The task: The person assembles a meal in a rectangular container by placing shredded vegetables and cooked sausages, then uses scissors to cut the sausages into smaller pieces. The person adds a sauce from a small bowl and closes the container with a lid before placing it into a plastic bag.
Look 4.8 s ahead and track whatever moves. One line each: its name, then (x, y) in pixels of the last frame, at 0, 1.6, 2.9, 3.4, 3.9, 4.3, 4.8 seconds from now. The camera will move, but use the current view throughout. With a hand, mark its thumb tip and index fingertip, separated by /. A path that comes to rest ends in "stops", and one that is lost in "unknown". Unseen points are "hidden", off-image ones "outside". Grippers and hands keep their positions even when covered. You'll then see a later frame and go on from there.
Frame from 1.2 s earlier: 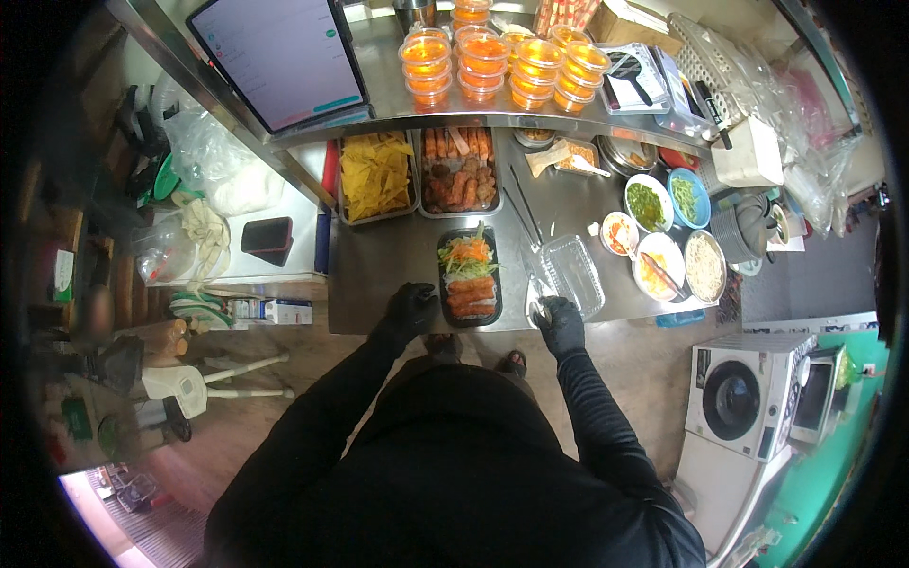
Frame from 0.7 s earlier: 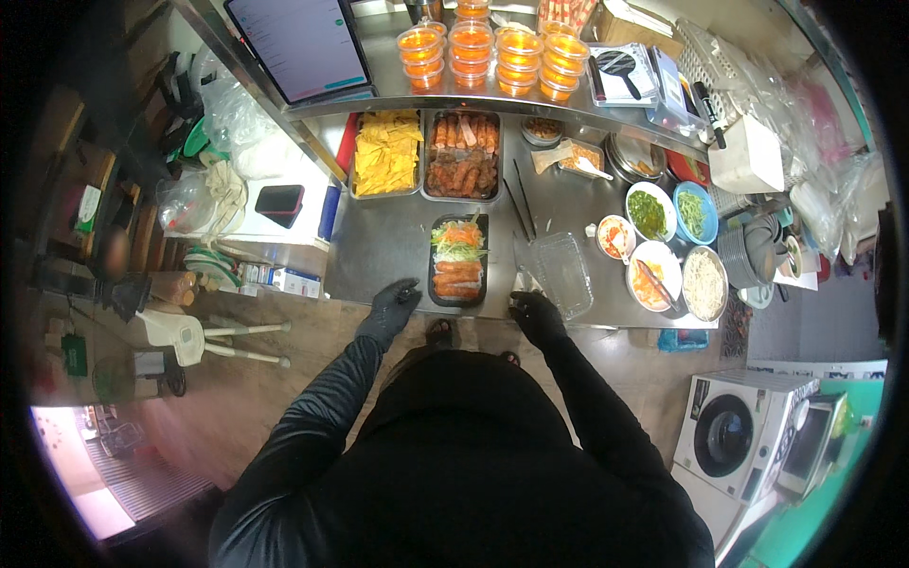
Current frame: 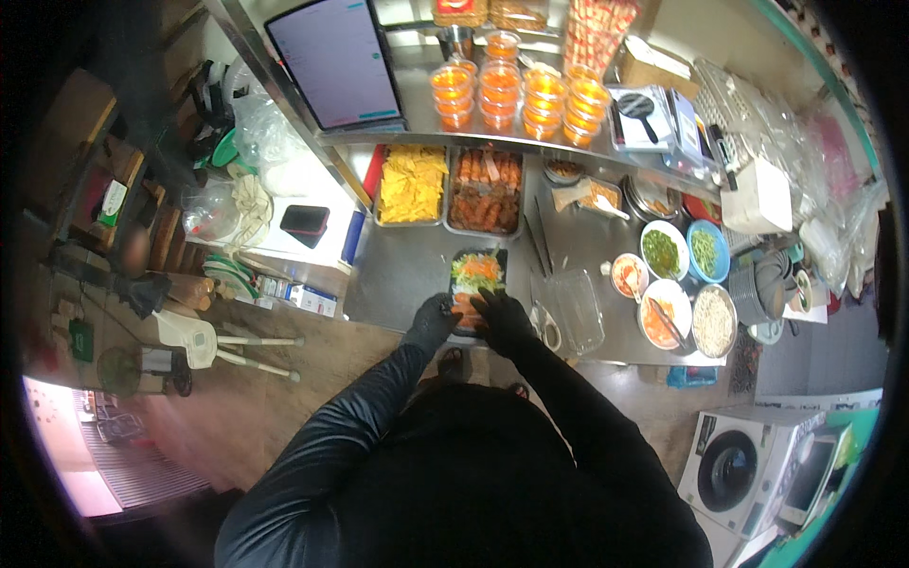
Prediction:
left hand: (464, 311)/(460, 302) (464, 311)/(463, 296) (446, 326)/(447, 324) (447, 325)/(448, 320) (457, 316)/(458, 307) (452, 313)/(452, 305) (484, 248)/(479, 241)
right hand: (484, 327)/(481, 298) (487, 324)/(490, 303) (506, 342)/(522, 330) (515, 339)/(519, 328) (534, 345)/(539, 339) (545, 342)/(553, 332) (533, 353)/(550, 338)

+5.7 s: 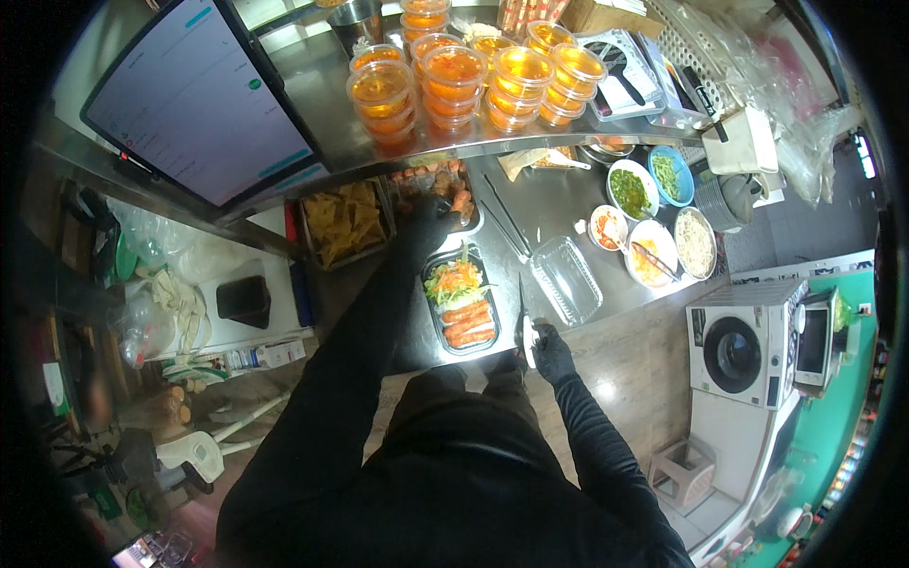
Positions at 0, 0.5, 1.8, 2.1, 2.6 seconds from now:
white-handled scissors: (525, 322) (533, 328) (494, 353) (497, 349) (499, 347)
cooked sausage: (460, 200) (466, 253) (470, 302) (470, 300) (466, 307)
left hand: (458, 211)/(450, 208) (462, 264)/(466, 261) (458, 319)/(463, 309) (458, 320)/(462, 302) (458, 327)/(459, 316)
right hand: (529, 346)/(535, 324) (528, 345)/(529, 329) (488, 369)/(485, 345) (487, 359)/(487, 348) (489, 356)/(488, 342)

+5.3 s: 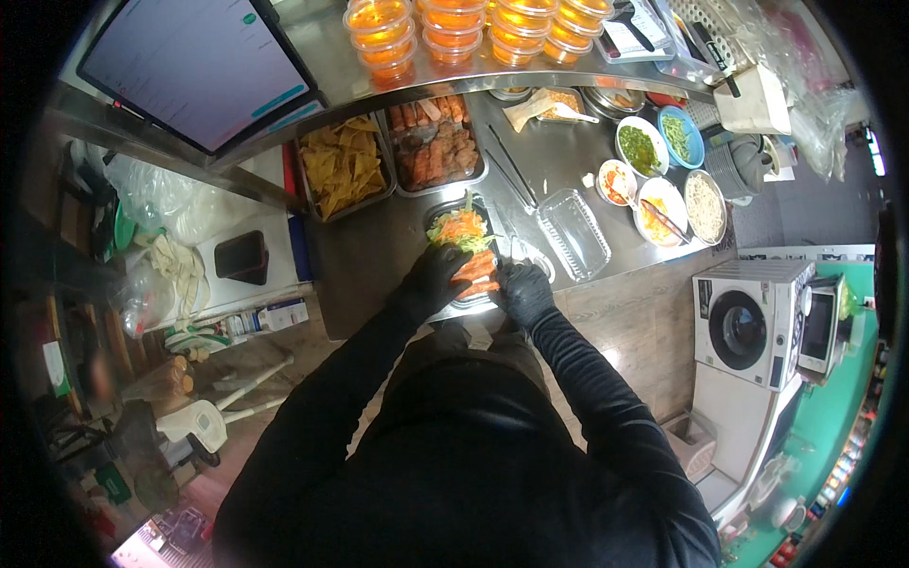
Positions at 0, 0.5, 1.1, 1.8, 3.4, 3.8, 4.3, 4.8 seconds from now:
white-handled scissors: (517, 250) (517, 250) (523, 248) (533, 294) (517, 290) (517, 282) (518, 284) (510, 280)
left hand: (468, 283)/(467, 253) (463, 274)/(460, 251) (455, 271)/(448, 255) (455, 272)/(452, 257) (461, 268)/(465, 269) (460, 257)/(456, 258) (448, 258)/(453, 255) (456, 258)/(456, 249)
right hand: (493, 290)/(497, 275) (496, 285)/(501, 270) (527, 271)/(532, 253) (533, 303)/(524, 298) (524, 306)/(512, 291) (522, 300)/(512, 288) (526, 295)/(512, 289) (516, 291)/(506, 283)

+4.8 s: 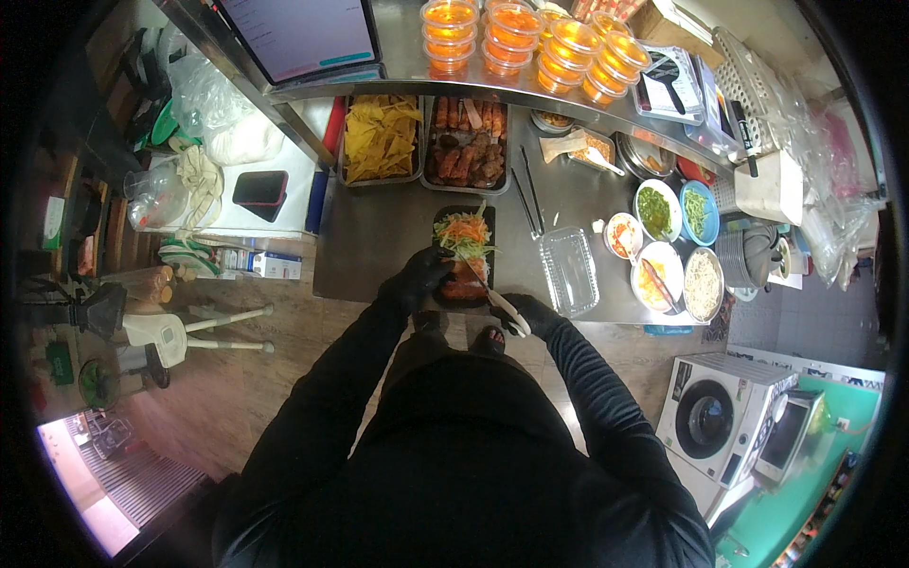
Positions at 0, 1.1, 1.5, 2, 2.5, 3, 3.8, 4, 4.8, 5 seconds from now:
white-handled scissors: (496, 298) (488, 302) (490, 302) (511, 317) (513, 319) (502, 314) (496, 315) stops
left hand: (452, 262)/(455, 255) (449, 264)/(451, 265) (448, 266)/(447, 266) (447, 269)/(438, 261) (446, 285)/(439, 273) (442, 279)/(444, 280) stops
right hand: (498, 311)/(491, 302) (491, 311)/(480, 306) (487, 317)/(486, 309) (511, 335)/(506, 325) (516, 335)/(511, 328) (504, 329)/(495, 319) (497, 330)/(490, 318) (495, 332)/(489, 321) stops

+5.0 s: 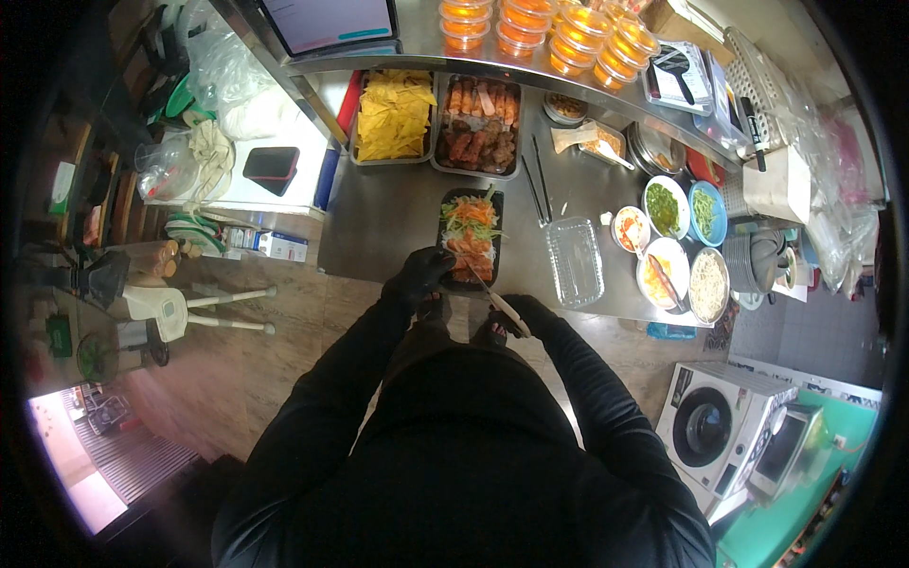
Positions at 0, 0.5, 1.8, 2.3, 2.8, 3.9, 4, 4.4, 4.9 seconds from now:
white-handled scissors: (496, 298) (490, 293) (483, 293) (482, 292) (495, 301) (517, 313) (521, 314) (520, 314) (513, 312)
left hand: (452, 256)/(454, 259) (451, 253)/(451, 254) (447, 255)/(452, 261) (449, 253)/(452, 264) (446, 257)/(442, 255) (452, 272)/(442, 262) stops
right hand: (497, 310)/(491, 308) (491, 309)/(483, 294) (482, 309)/(477, 296) (478, 307)/(477, 300) (495, 318)/(487, 307) (523, 332)/(517, 327) (521, 330)/(519, 328) (522, 331)/(520, 327) (514, 327)/(504, 321)

